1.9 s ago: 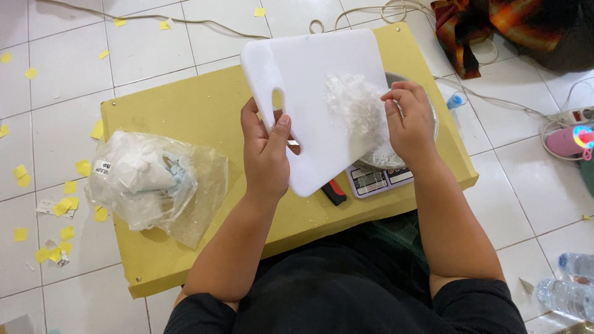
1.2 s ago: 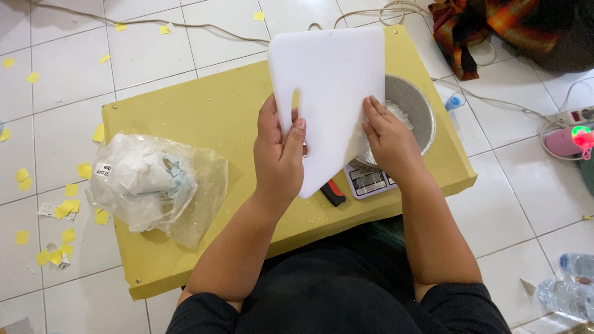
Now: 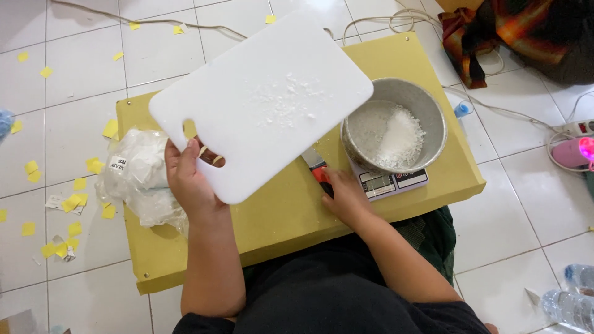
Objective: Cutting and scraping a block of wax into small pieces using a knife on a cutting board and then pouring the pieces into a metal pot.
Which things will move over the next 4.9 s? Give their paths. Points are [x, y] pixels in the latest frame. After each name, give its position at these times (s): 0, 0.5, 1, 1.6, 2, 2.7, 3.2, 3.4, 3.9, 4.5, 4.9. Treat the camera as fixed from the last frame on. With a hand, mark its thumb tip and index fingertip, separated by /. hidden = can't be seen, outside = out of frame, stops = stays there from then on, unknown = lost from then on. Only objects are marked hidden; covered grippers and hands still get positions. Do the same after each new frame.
white plastic cutting board: [260, 107] [208, 104] [309, 101] [335, 104] [335, 104] [318, 99] [327, 107] [315, 102] [291, 102] [248, 187] [275, 191]
knife with red and black handle: [314, 161] [326, 172] [344, 160] [354, 156] [377, 151] [377, 158] [369, 155] [394, 158] [397, 163] [333, 168] [311, 172]
left hand: [193, 138]/[181, 127] [149, 148]/[134, 138] [260, 122]/[247, 105] [294, 121]/[281, 102] [295, 125]/[281, 105] [275, 124]/[258, 101] [281, 131]/[265, 104] [269, 129]/[251, 104] [227, 131]/[212, 109] [182, 199]/[177, 185] [218, 199]/[216, 189]
right hand: [323, 196]/[323, 171] [331, 225]/[336, 192] [355, 214]/[354, 180] [361, 213]/[363, 181] [375, 202]/[381, 172] [375, 203]/[384, 173] [366, 206]/[377, 176] [386, 195]/[397, 169] [393, 198]/[400, 171] [344, 221]/[349, 184] [325, 210]/[323, 186]

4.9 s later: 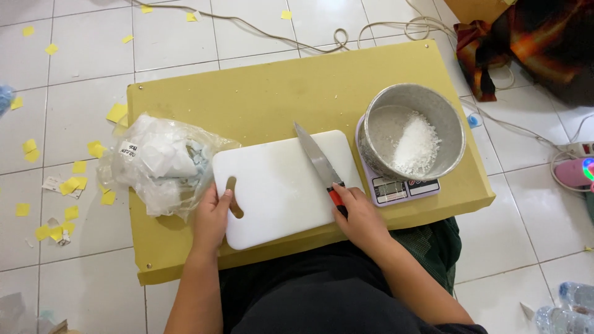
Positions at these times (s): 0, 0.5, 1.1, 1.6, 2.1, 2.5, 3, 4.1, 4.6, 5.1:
white plastic cutting board: [286, 188] [299, 185] stops
small white wax block: [163, 197] [163, 197] [163, 197] [160, 195] [164, 194] [165, 196] [176, 194] [280, 198] [280, 189] [281, 190]
clear plastic bag of wax: [167, 165] [167, 165] [147, 170] [135, 171] [139, 168] [134, 167] [142, 163] [159, 166] stops
left hand: [229, 192]/[227, 182] [240, 193]/[228, 187] [179, 191]/[167, 184] [174, 202]/[142, 192] [169, 192]/[158, 199] [161, 209]/[148, 201] [175, 214]/[157, 185] [285, 217]/[276, 188] [289, 203]/[268, 171] [290, 210]/[275, 181]
right hand: [335, 211]/[335, 187] [326, 203]/[328, 182] [279, 210]/[275, 187] [200, 195]/[184, 182] [187, 182]/[180, 179] [173, 207]/[173, 179] [197, 198]/[174, 176] [289, 208]/[279, 173] [314, 210]/[320, 175] [321, 205]/[329, 177]

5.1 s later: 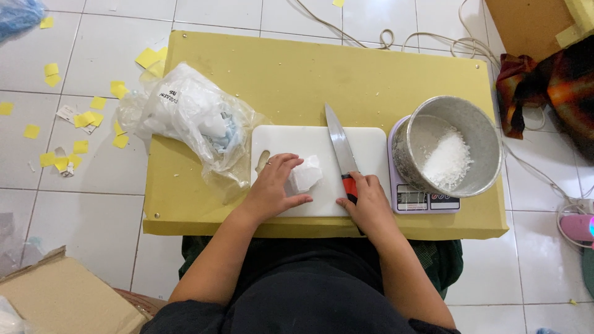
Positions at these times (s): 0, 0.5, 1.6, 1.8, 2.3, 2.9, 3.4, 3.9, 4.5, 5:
knife with red and black handle: [345, 162] [349, 166] [318, 177] stops
left hand: [311, 195]/[302, 162] [316, 193]/[302, 175] [303, 159]/[293, 139] [325, 119]/[319, 97] [323, 129]/[313, 112] [336, 134]/[327, 113] [329, 133]/[323, 115] [323, 132]/[318, 116] stops
right hand: [340, 198]/[354, 172] [365, 195]/[366, 177] [333, 195]/[345, 202] [333, 196]/[345, 202] [335, 193]/[346, 200] [333, 197]/[344, 203] stops

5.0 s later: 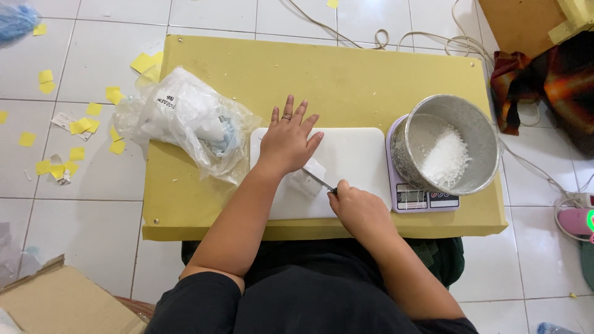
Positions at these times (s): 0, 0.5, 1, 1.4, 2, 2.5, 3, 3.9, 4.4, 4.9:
left hand: [322, 133]/[316, 118] [325, 134]/[319, 117] [322, 134]/[317, 120] [319, 135]/[315, 124] [322, 134]/[316, 122] [322, 133]/[316, 121] [317, 133]/[314, 120] [321, 135]/[318, 122] [322, 134]/[318, 122] [303, 173]/[302, 163]

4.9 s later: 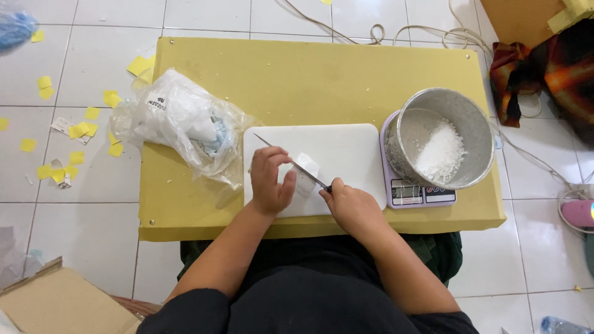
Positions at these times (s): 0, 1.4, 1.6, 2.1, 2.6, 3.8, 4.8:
left hand: [292, 172]/[292, 162] [312, 189]/[289, 169] [312, 189]/[289, 170] [312, 190]/[288, 170] [311, 188]/[289, 170] [314, 134]/[306, 113] [305, 133]/[300, 117]

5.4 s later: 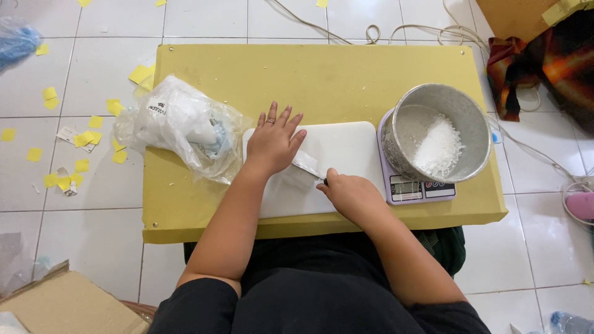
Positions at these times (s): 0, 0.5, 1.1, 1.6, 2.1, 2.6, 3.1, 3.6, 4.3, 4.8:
left hand: [305, 131]/[300, 117] [311, 131]/[304, 117] [312, 132]/[307, 118] [308, 131]/[303, 119] [304, 132]/[301, 121] [302, 131]/[301, 119] [305, 132]/[302, 119] [292, 132]/[294, 114] [312, 185]/[289, 165] [313, 185]/[289, 165]

